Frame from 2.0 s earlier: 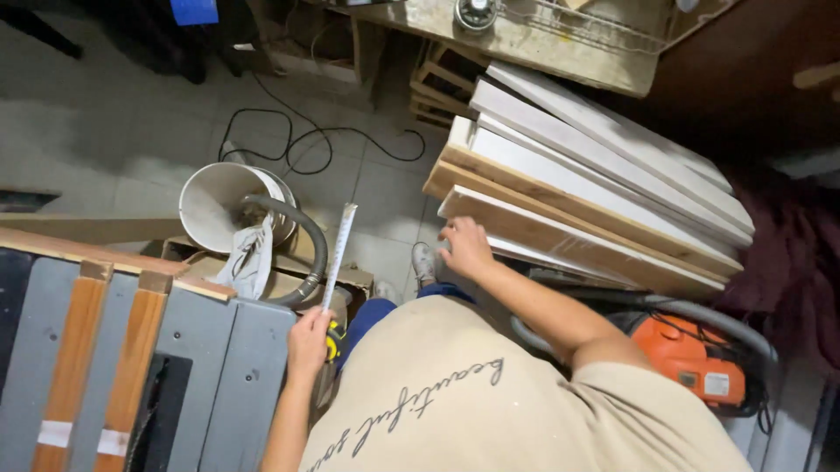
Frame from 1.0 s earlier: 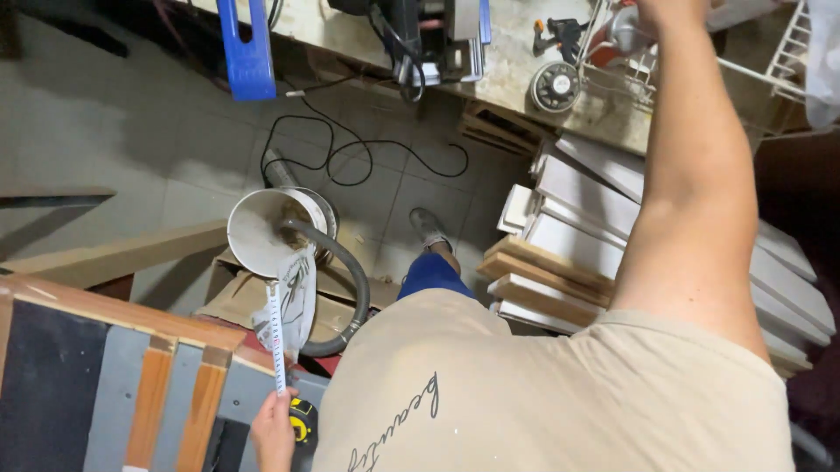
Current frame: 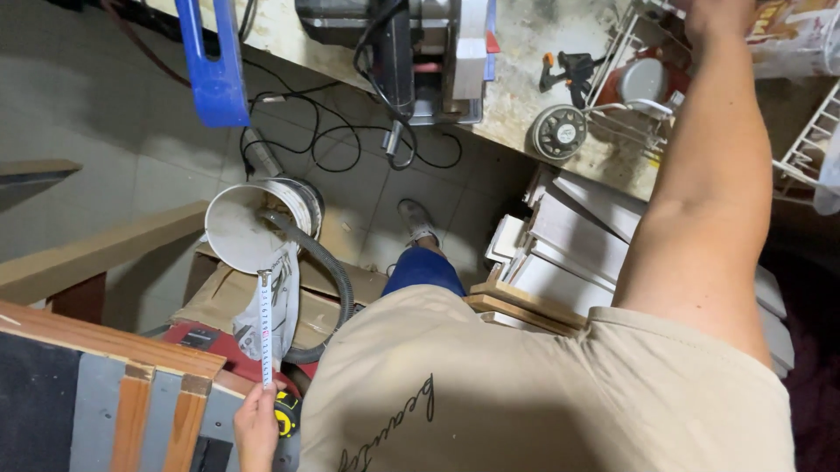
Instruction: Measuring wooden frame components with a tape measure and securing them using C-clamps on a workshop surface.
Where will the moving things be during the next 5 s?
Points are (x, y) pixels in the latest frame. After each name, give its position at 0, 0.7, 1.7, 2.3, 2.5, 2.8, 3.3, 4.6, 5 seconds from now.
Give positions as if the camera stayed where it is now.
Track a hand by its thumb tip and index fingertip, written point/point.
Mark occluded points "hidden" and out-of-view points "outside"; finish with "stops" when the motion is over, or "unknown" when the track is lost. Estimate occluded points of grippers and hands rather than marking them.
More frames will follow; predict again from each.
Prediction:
yellow and black tape measure: (285, 413) (286, 421) outside (328, 449) (358, 452) (376, 450) (347, 423) (366, 434) (365, 434)
red C-clamp: hidden hidden (85, 415) (79, 377) (86, 373) (83, 373) (75, 373) stops
left hand: (268, 387)/(286, 388) (268, 399)/(280, 395) (251, 471)/(268, 459) (305, 453)/(313, 437) (334, 453)/(342, 442) (348, 448)/(360, 437) (314, 420)/(324, 408) (337, 449)/(346, 436) (334, 446)/(342, 434)
right hand: (661, 0)/outside (575, 48)/(589, 35) (83, 424)/(106, 405) (99, 370)/(93, 388) (97, 365)/(96, 385) (92, 361)/(81, 390) (229, 401)/(229, 405) (201, 411)/(175, 429) (209, 408)/(167, 426)

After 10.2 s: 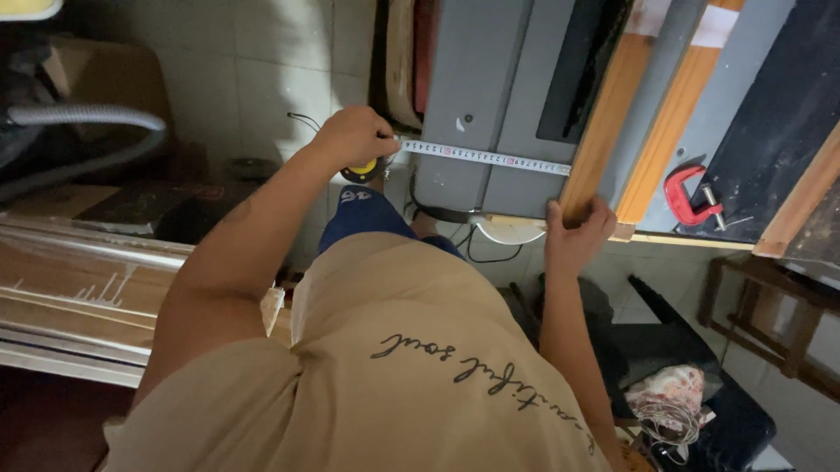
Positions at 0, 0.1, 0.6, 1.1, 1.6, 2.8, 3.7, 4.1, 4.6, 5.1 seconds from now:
yellow and black tape measure: (362, 167) (362, 163) (364, 164) (362, 165) (362, 166) outside outside outside outside outside
left hand: (397, 147)/(391, 142) (397, 146)/(392, 141) (401, 145)/(392, 142) (399, 146)/(392, 139) (398, 146)/(392, 143) outside outside outside outside outside
right hand: (549, 202)/(595, 196) (527, 207)/(590, 192) (508, 223)/(551, 189) (491, 213)/(546, 188) (483, 211)/(540, 188) (486, 209)/(548, 180) (489, 208)/(545, 179) stops

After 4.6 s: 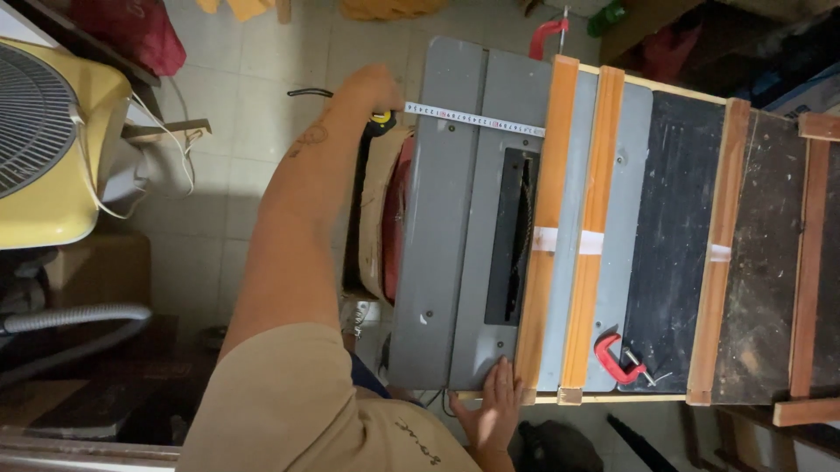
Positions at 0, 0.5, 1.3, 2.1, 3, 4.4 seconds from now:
yellow and black tape measure: (379, 121) (359, 131) (318, 357) (336, 350) stops
left hand: (399, 113)/(388, 109) (392, 123)/(380, 123) (356, 348)/(347, 346) (370, 334)/(362, 331) (368, 340)/(357, 335) (371, 338)/(362, 329)

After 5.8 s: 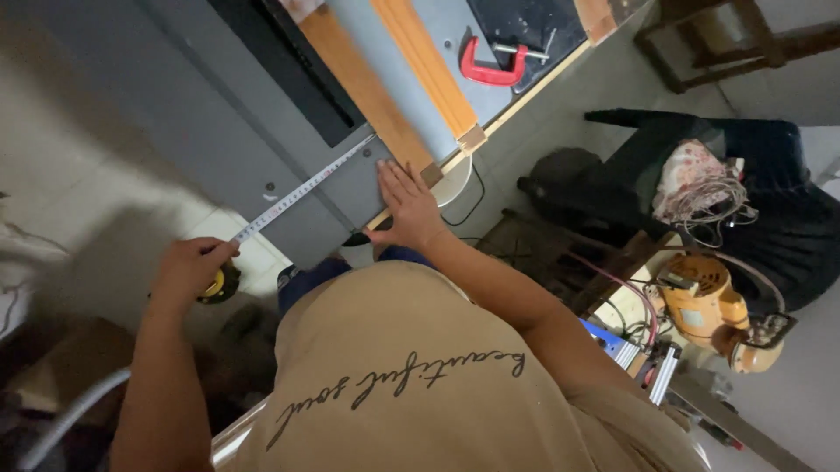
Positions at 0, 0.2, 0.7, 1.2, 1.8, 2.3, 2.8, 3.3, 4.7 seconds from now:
yellow and black tape measure: (218, 282) (217, 283) (245, 222) (271, 141) (282, 143) (282, 143) (282, 143) hidden hidden
red C-clamp: (488, 69) (488, 69) (488, 69) (496, 73) (508, 58) (413, 263) (385, 255) (394, 241) (396, 237)
left hand: (233, 244)/(236, 260) (238, 244)/(232, 254) (232, 178)/(229, 188) (260, 103)/(252, 112) (326, 168)/(318, 170) (408, 252)/(402, 249) (358, 242)/(358, 240) (367, 225)/(375, 222) (372, 218)/(376, 211)
right hand: (361, 232)/(376, 172) (359, 229)/(376, 173) (358, 230)/(374, 174) (509, 98)/(515, 75) (512, 76)/(520, 55) (431, 273)/(427, 251) (413, 257)/(431, 270) (406, 264)/(410, 278) (410, 279)/(397, 262)

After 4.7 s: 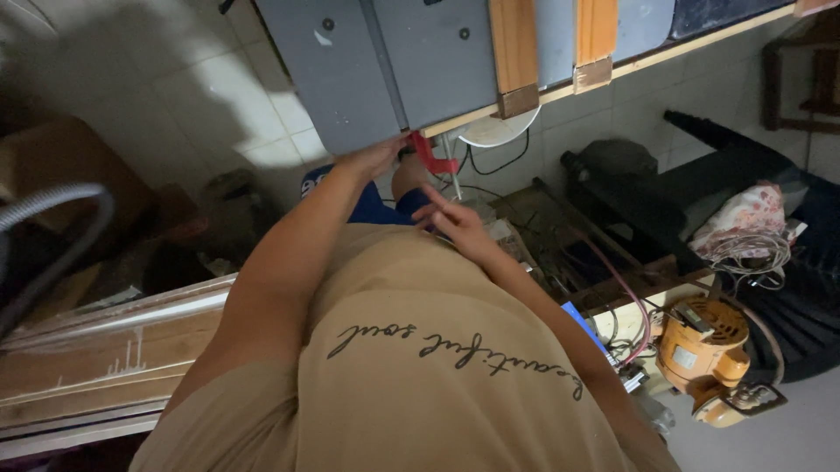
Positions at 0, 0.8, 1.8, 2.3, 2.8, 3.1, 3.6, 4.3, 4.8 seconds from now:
red C-clamp: (432, 157) (436, 157) (441, 160) (443, 162) (443, 164) (445, 163) stops
right hand: (435, 211)/(427, 186) (437, 205)/(465, 174) (473, 193)/(471, 186) (472, 195)/(465, 193) (469, 195)/(473, 192) (471, 192)/(451, 198) (476, 186)/(462, 201) (475, 183)/(465, 198) (482, 179)/(461, 198)

